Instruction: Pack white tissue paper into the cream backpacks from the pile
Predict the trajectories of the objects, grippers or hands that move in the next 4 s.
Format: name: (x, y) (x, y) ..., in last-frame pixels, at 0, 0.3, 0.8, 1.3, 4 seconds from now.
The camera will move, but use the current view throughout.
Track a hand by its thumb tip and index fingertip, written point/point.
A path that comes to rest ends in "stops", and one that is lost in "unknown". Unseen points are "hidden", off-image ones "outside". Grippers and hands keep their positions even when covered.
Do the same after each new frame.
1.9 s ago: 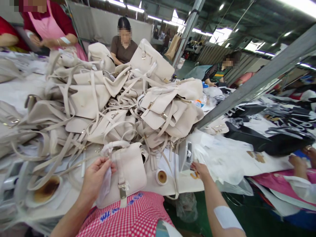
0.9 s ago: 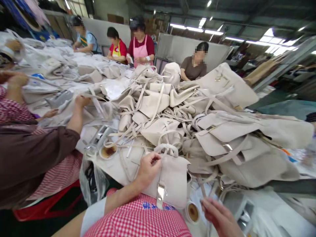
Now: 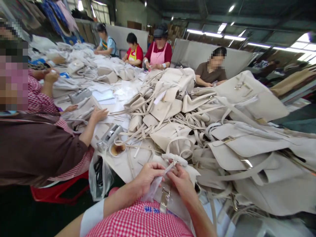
cream backpack: (177, 194) (175, 192) (177, 199) (176, 199) (169, 134)
left hand: (167, 173)/(165, 171) (167, 173)/(159, 169) (165, 179)/(161, 171) (166, 178)/(160, 173) (135, 149)/(136, 153)
right hand: (165, 170)/(165, 163) (165, 169)/(168, 159) (167, 174)/(167, 164) (172, 173)/(170, 161) (196, 103)/(195, 101)

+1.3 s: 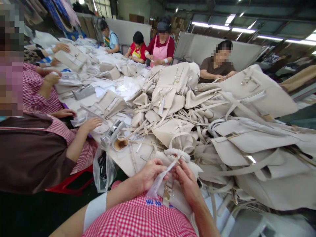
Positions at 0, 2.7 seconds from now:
cream backpack: (178, 191) (171, 130)
left hand: (168, 171)/(162, 166) (137, 143)/(138, 147)
right hand: (174, 167)/(172, 156) (199, 98)/(199, 96)

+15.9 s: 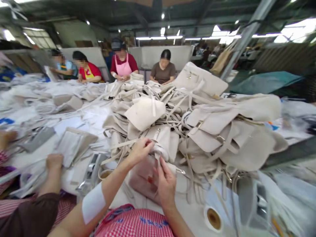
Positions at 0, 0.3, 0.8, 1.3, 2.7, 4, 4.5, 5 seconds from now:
short cream strap with snap: (159, 163) (161, 163) (159, 164) (152, 178) (156, 167) (155, 172) (157, 172) (155, 176)
left hand: (154, 144)/(154, 146) (154, 144)/(153, 145) (161, 152)/(156, 156) (156, 156)/(157, 157) (153, 173)/(151, 174) (157, 186)/(154, 177) (151, 175)/(154, 178) (152, 166)/(153, 171)
right hand: (159, 164)/(159, 157) (160, 169)/(164, 161) (159, 166)/(160, 162) (150, 174)/(149, 175) (155, 174)/(154, 168) (154, 179)/(153, 173) (153, 179)/(156, 180) (155, 179)/(153, 179)

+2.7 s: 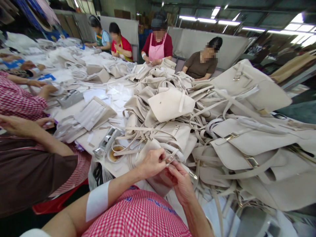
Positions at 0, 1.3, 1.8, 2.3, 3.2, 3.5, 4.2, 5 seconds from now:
white tissue paper sheet: hidden hidden hidden hidden hidden hidden (214, 210) (212, 203)
short cream strap with snap: (170, 159) (168, 163) (170, 164) (167, 166) (161, 174) (162, 169) (166, 167) (167, 166)
left hand: (165, 163)/(164, 163) (168, 176)/(165, 167) (164, 164)/(165, 168) (167, 157)/(167, 162) (171, 160)/(168, 160) (176, 161)/(171, 154) (176, 160)/(170, 163) (177, 160)/(171, 163)
right hand: (169, 165)/(168, 159) (166, 169)/(165, 163) (166, 169)/(166, 170) (167, 170)/(163, 168) (158, 182)/(154, 183) (157, 180)/(153, 180) (204, 231)/(204, 222) (217, 210)/(213, 209)

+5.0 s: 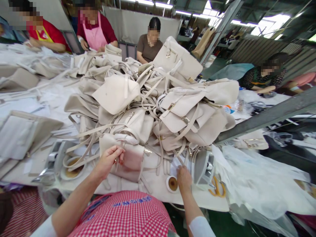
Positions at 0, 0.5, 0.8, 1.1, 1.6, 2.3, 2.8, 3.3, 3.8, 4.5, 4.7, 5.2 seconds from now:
white tissue paper sheet: (176, 166) (175, 165) (175, 169) (144, 165) (127, 168) (118, 171) (117, 164) (116, 166) (117, 162) (118, 162) stops
short cream strap with snap: (118, 158) (118, 157) (119, 157) (119, 156) (114, 154) (109, 169) (114, 170) (113, 166) (116, 166) (116, 171) (116, 170) (116, 173)
left hand: (125, 149)/(124, 153) (124, 148)/(124, 153) (124, 150)/(124, 153) (127, 161)/(129, 155) (120, 160)/(120, 161) (110, 167)/(113, 163) (113, 166)/(107, 153) (112, 168)/(110, 166) (100, 182)/(102, 180) (121, 154)/(121, 157) (122, 152)/(118, 157) (122, 155)/(118, 158)
right hand: (180, 169)/(178, 169) (177, 166)/(174, 167) (178, 164)/(178, 166) (149, 166)/(146, 164) (145, 162)/(148, 152) (119, 160)/(120, 159) (112, 161)/(119, 153) (114, 157)/(120, 153) (115, 155)/(120, 154) (116, 156)/(122, 151) (117, 156)/(125, 149) (117, 163)/(125, 152)

